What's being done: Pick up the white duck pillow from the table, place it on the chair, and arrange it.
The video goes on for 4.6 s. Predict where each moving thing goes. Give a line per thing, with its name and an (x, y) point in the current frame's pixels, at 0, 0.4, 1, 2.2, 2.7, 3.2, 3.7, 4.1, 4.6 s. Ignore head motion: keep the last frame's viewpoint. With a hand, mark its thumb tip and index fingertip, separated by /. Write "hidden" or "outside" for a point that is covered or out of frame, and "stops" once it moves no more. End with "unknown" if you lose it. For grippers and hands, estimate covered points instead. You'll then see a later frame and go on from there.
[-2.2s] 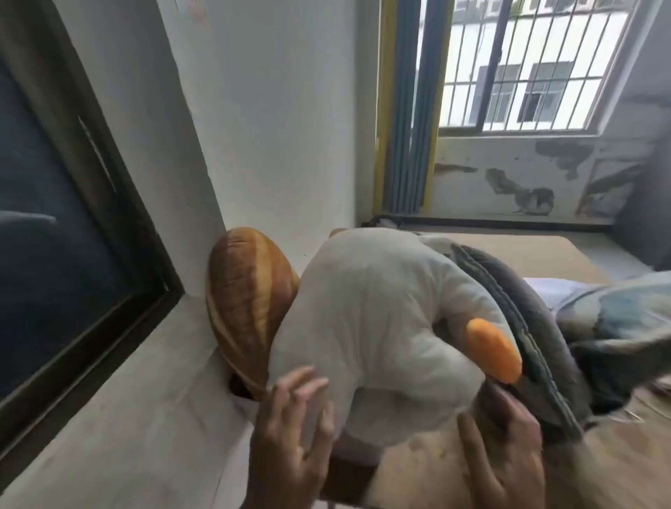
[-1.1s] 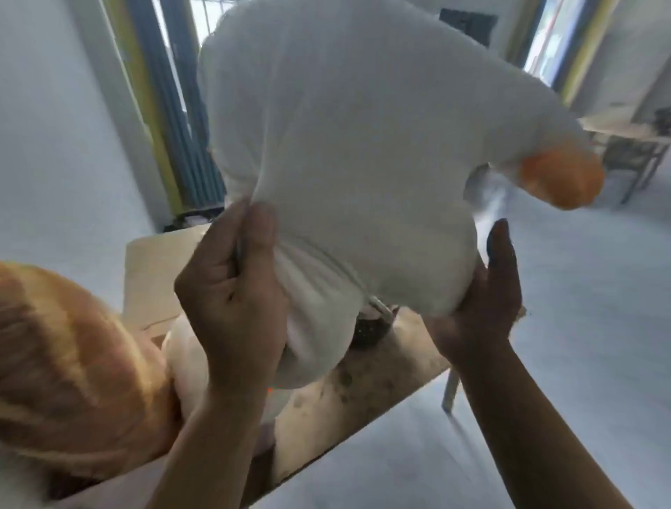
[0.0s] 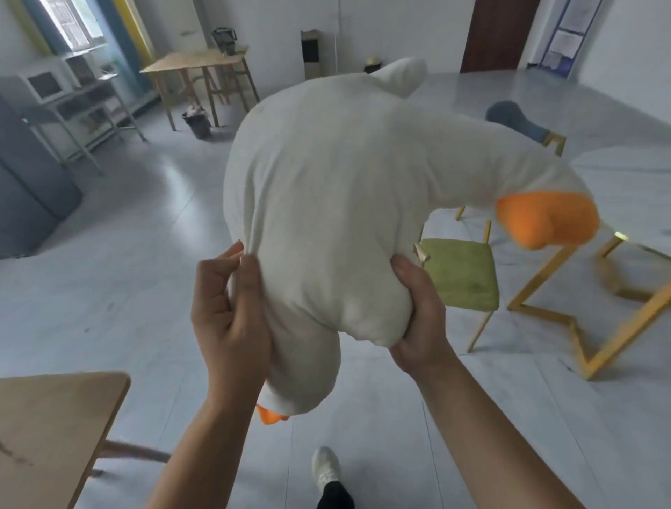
white duck plush pillow: (335, 210) (373, 84) (412, 43) (543, 72) (519, 129) (520, 133) (518, 130) (514, 140) (514, 138)
left hand: (244, 260)/(252, 268) (328, 104)/(330, 109) (386, 51)/(386, 44) (531, 72)/(521, 87) (502, 132)/(496, 136) (501, 131)/(505, 131) (509, 126)/(516, 123) (505, 128)/(512, 127) (502, 121)/(508, 121)
right hand: (385, 263)/(367, 247) (399, 102)/(397, 119) (425, 56)/(422, 62) (542, 72)/(552, 71) (511, 132)/(508, 138) (515, 134)/(520, 146) (506, 143)/(515, 153) (503, 154)/(508, 158) (499, 146)/(512, 148)

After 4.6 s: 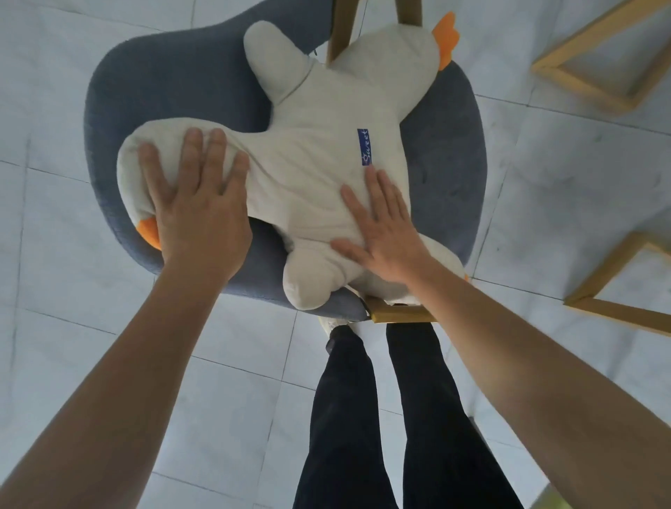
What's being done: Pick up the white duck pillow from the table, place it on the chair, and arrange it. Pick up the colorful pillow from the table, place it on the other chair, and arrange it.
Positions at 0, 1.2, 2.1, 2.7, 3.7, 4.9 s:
white duck plush pillow: (325, 168) (330, 183) (325, 163) stops
left hand: (228, 190)/(228, 153) (320, 198)/(293, 156) outside/(198, 390) unknown
right hand: (338, 241)/(348, 188) (345, 113)/(371, 79) outside/(577, 419) unknown

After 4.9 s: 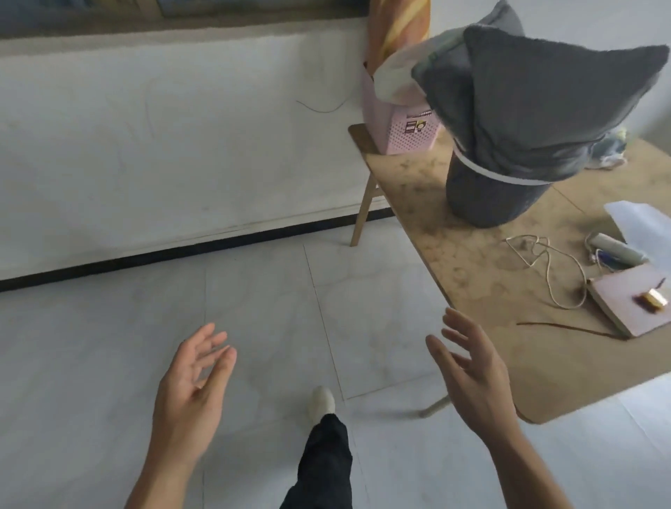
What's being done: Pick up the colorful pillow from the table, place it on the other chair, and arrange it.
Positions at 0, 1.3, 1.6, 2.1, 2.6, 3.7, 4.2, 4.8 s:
pastel multicolored pillow: (404, 73) (404, 73) (422, 64) (418, 21) (353, 13) outside hidden hidden
left hand: (232, 351)/(218, 323) (359, 52)/(364, 42) (370, 75)/(377, 78) (372, 89)/(371, 93) (347, 1)/(369, 21) outside unknown
right hand: (430, 340)/(441, 312) (399, 45)/(435, 53) (398, 53)/(430, 83) outside (314, 44)/(339, 48) outside unknown

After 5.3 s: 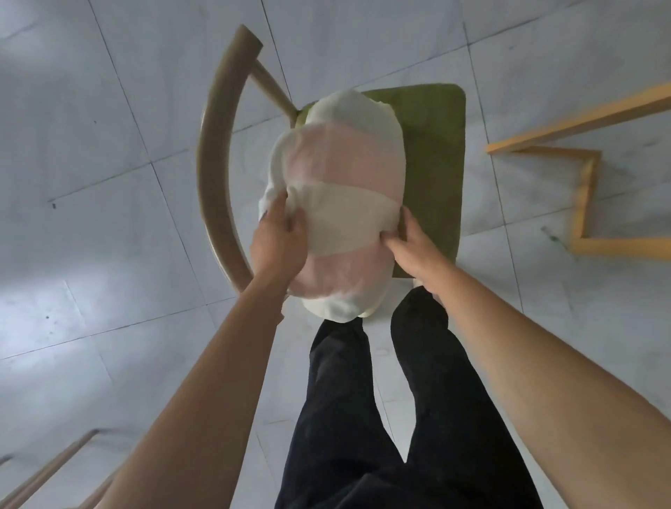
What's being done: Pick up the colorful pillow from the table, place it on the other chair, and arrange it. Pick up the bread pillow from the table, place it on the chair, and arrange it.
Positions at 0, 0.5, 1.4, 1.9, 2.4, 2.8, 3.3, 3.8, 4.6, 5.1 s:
pastel multicolored pillow: (338, 205) (306, 173) (308, 169) (304, 171) (305, 201) stops
left hand: (299, 205)/(284, 188) (284, 201)/(265, 164) (322, 165)/(312, 122) (312, 214)/(301, 177) (159, 376)/(137, 324) outside outside outside outside outside
right hand: (382, 231)/(395, 202) (354, 199)/(357, 166) (352, 221)/(381, 203) (340, 228)/(366, 202) (420, 297)/(443, 225) unknown

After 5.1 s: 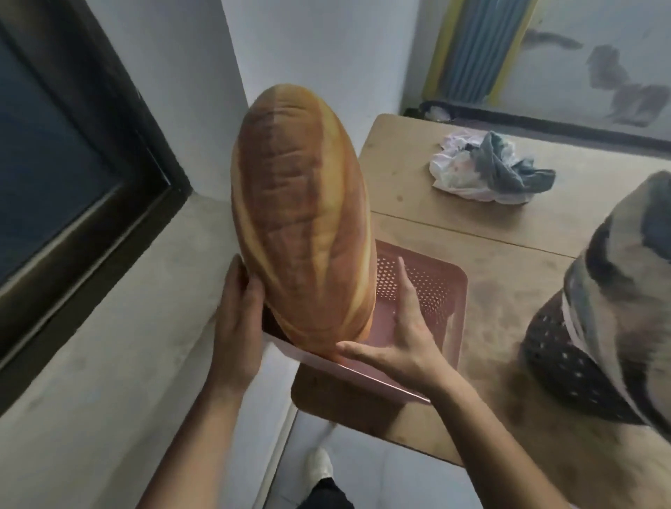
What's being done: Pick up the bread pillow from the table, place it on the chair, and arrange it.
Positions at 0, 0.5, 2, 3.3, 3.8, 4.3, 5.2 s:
bread loaf pillow: (304, 220) (446, 136) hidden hidden hidden hidden hidden
left hand: (258, 271)/(261, 245) (363, 235)/(347, 168) unknown
right hand: (339, 348)/(396, 259) (423, 306)/(451, 264) unknown

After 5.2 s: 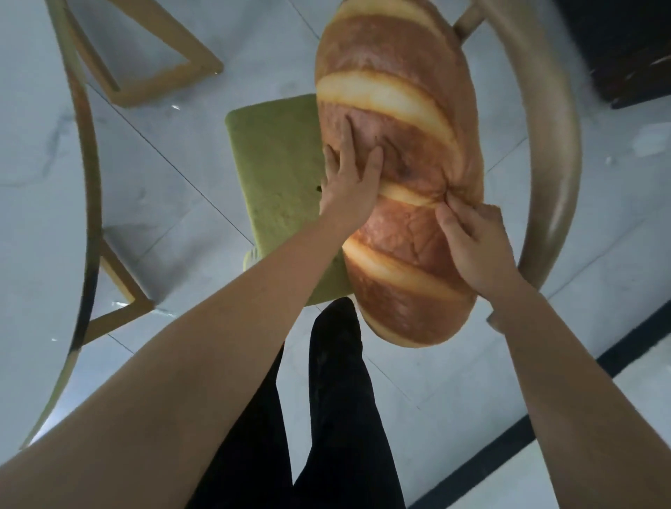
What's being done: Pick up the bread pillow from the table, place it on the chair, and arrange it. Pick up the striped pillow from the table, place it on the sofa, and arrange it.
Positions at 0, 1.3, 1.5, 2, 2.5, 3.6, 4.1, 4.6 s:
bread loaf pillow: (401, 168) (406, 188) (409, 190) (402, 192) (403, 187) hidden hidden hidden
left hand: (382, 146)/(346, 116) (393, 241)/(334, 221) (394, 263)/(350, 249) (408, 296)/(373, 284) (398, 290)/(364, 279) outside outside outside
right hand: (442, 204)/(437, 207) (349, 180)/(343, 122) (352, 178)/(344, 123) (368, 238)/(351, 199) (364, 221)/(356, 158) unknown

